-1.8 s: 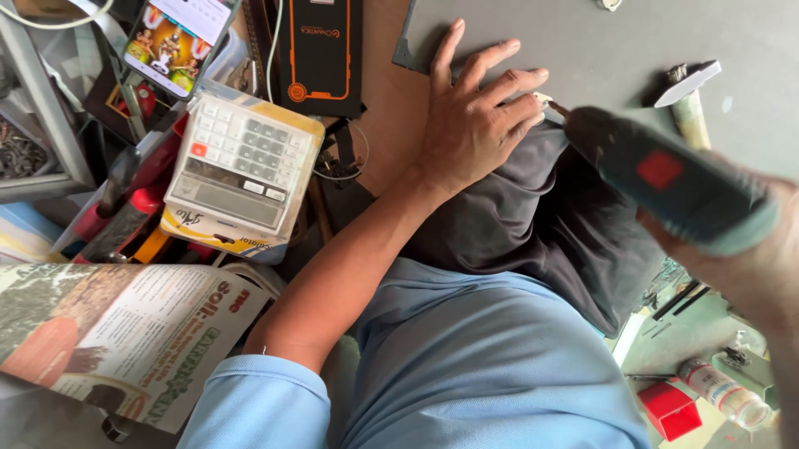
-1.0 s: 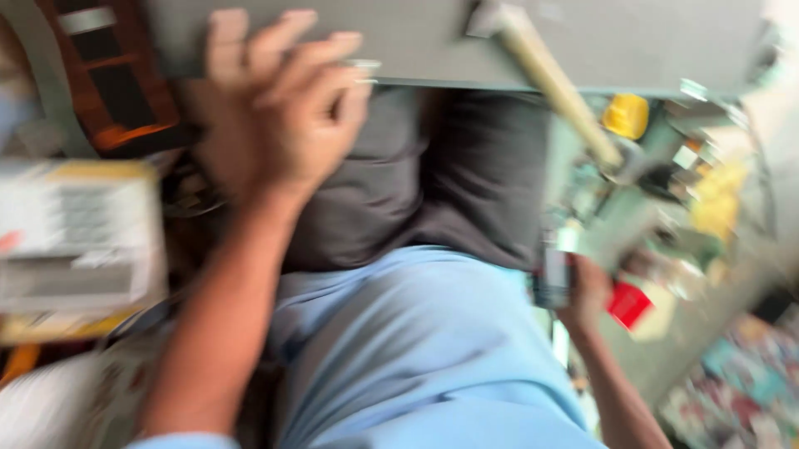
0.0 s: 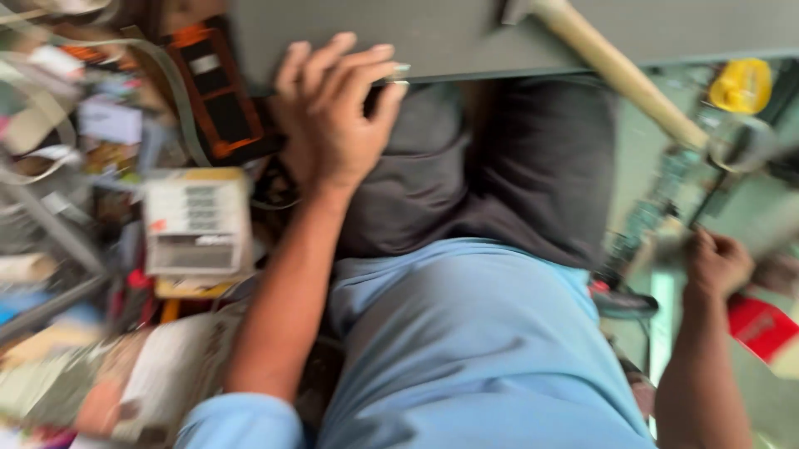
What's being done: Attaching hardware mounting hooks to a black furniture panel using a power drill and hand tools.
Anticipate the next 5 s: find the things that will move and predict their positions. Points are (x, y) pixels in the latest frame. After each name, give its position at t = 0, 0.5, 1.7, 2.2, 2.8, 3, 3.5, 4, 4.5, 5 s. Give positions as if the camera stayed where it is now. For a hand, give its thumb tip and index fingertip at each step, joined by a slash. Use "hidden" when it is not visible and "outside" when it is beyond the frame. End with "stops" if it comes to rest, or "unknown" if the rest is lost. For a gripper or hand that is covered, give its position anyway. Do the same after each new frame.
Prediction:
wooden-handled hammer: (612, 65) (612, 65) (612, 65) (612, 65) (612, 65) (612, 65) (579, 54) (496, 110) (579, 121) (550, 120)
metal ring hook: (398, 72) (404, 73) (394, 80) (394, 90) (395, 91) (395, 85) (394, 87) (390, 90) (392, 83) (404, 112)
left hand: (395, 81)/(387, 72) (407, 85)/(389, 72) (404, 90)/(369, 39) (390, 79)/(382, 65) (390, 77)/(382, 72) (389, 76)/(384, 72) (390, 76)/(390, 73) (384, 75)/(383, 72) (386, 77)/(385, 74) (390, 92)/(387, 91)
right hand: (699, 230)/(702, 235) (743, 219)/(765, 210) (399, 55)/(408, 57) (377, 72)/(381, 59) (374, 73)/(376, 63) (405, 82)/(394, 63) (574, 91)/(582, 58) (510, 141)/(510, 112) (523, 157)/(502, 114) (491, 135)/(483, 107)

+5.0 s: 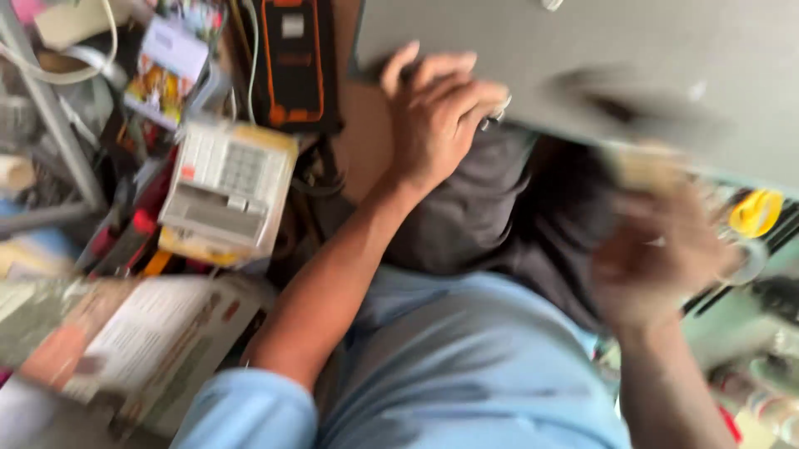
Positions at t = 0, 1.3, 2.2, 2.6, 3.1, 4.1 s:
wooden-handled hammer: (643, 156) (672, 107) stops
metal ring hook: (498, 110) (499, 71) (482, 72) stops
left hand: (493, 85)/(493, 83) (497, 85)/(489, 55) (503, 83)/(492, 60) (506, 78)/(491, 55) (490, 72)/(476, 51) (493, 68)/(481, 50)
right hand: (585, 156)/(589, 126) (507, 81)/(519, 51) (610, 168)/(622, 167) (724, 252)/(756, 246) (698, 293)/(711, 291) outside

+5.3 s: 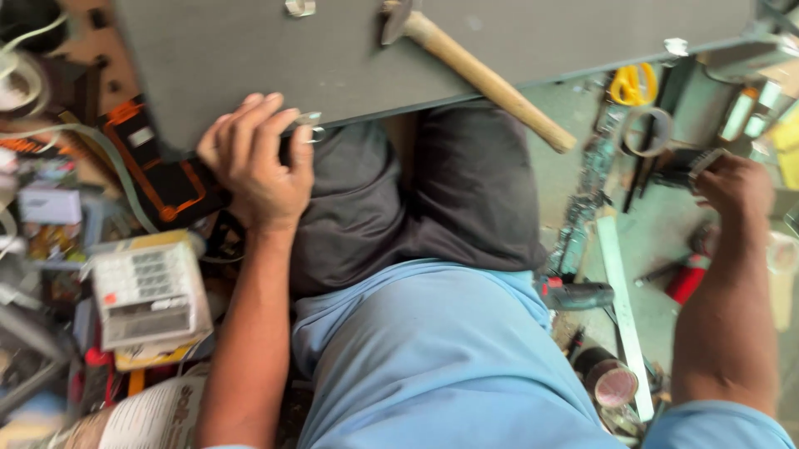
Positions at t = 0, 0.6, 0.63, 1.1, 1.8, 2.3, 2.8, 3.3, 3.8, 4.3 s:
left hand: (306, 123)/(293, 114) (306, 133)/(289, 122) (305, 134)/(288, 123) (312, 133)/(290, 120) (301, 133)/(278, 117) (302, 134)/(269, 108) (302, 132)/(269, 105) (303, 131)/(270, 106) stops
right hand: (701, 179)/(700, 174) (715, 184)/(714, 186) (715, 184)/(715, 186) (695, 148)/(702, 149) (374, 113)/(382, 110) (291, 114)/(294, 107) (295, 128)/(289, 117) (287, 125)/(288, 114) (288, 122)/(288, 113) (282, 120)/(290, 110)

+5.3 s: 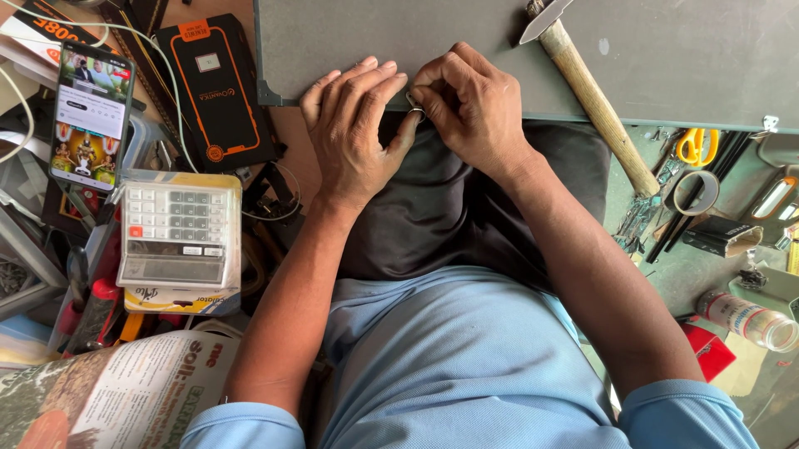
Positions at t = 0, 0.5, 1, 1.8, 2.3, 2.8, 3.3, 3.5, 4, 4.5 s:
left hand: (418, 109)/(403, 78) (418, 109)/(404, 78) (417, 109)/(404, 84) (417, 108)/(405, 86) (418, 109)/(404, 85) (419, 111)/(398, 73) (419, 110)/(395, 68) stops
right hand: (413, 88)/(427, 88) (409, 89)/(422, 87) (411, 90)/(425, 90) (411, 89)/(427, 92) (415, 86)/(429, 89) (438, 76)/(444, 60) (437, 76)/(445, 76) (441, 78)/(446, 72) (416, 95)/(425, 88) (415, 101)/(418, 94)

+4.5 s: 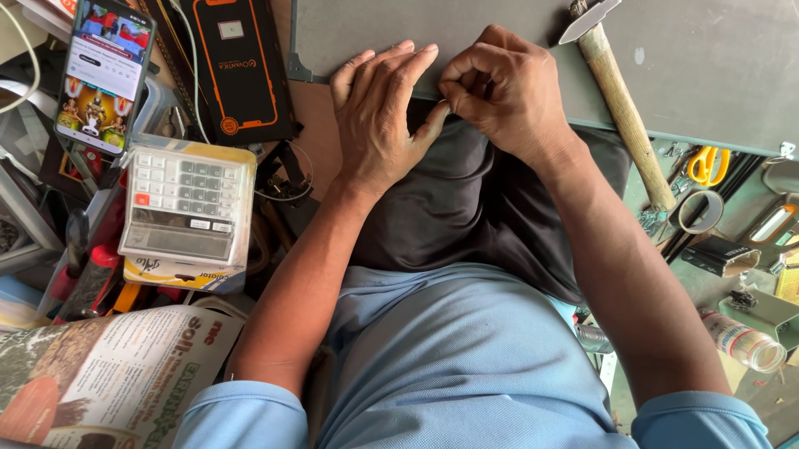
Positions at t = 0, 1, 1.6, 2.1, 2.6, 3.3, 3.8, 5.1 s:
cordless power drill: (594, 338) (594, 338) (594, 338) (594, 338) (603, 326) (611, 317) (717, 224) (531, 60)
wooden-handled hammer: (623, 110) (622, 93) (555, 115) (603, 110) (602, 157) stops
left hand: (447, 101)/(431, 50) (444, 97)/(422, 44) (445, 95)/(383, 24) (445, 101)/(399, 28) (454, 100)/(433, 35) (456, 103)/(441, 41) (456, 103)/(439, 65) (451, 105)/(439, 87)
right hand: (447, 89)/(453, 82) (619, 126)/(637, 104) (566, 152)/(565, 108) (608, 148)/(621, 116) (604, 313)/(628, 276) (585, 339)/(628, 313) (668, 252)/(666, 229) (563, 122)/(559, 79)

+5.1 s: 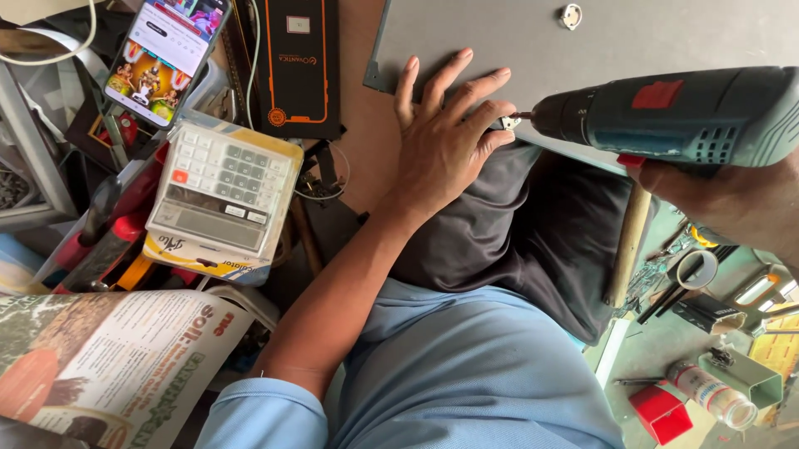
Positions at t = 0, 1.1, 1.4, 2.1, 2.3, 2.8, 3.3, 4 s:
cordless power drill: (668, 118) (628, 112) (621, 117) (630, 131) (647, 179) (683, 321) (665, 357) (665, 357)
wooden-handled hammer: (633, 222) (633, 222) (633, 222) (633, 222) (633, 222) (633, 222) (633, 222) (698, 296)
metal ring hook: (571, 16) (571, 16) (571, 16) (571, 16) (571, 16) (571, 16) (563, 6) (541, 12)
left hand: (516, 135)/(507, 116) (513, 138)/(501, 83) (513, 138)/(501, 78) (512, 136)/(500, 78) (515, 136)/(508, 78) (524, 129)/(523, 66) (596, 29)/outside (577, 25)/(559, 6)
right hand: (627, 173)/(631, 133) (622, 170)/(624, 120) (621, 173)/(619, 126) (615, 178)/(623, 132) (616, 212)/(627, 175) (630, 321)/(659, 333) (652, 288)/(662, 279) (659, 307)/(677, 314)

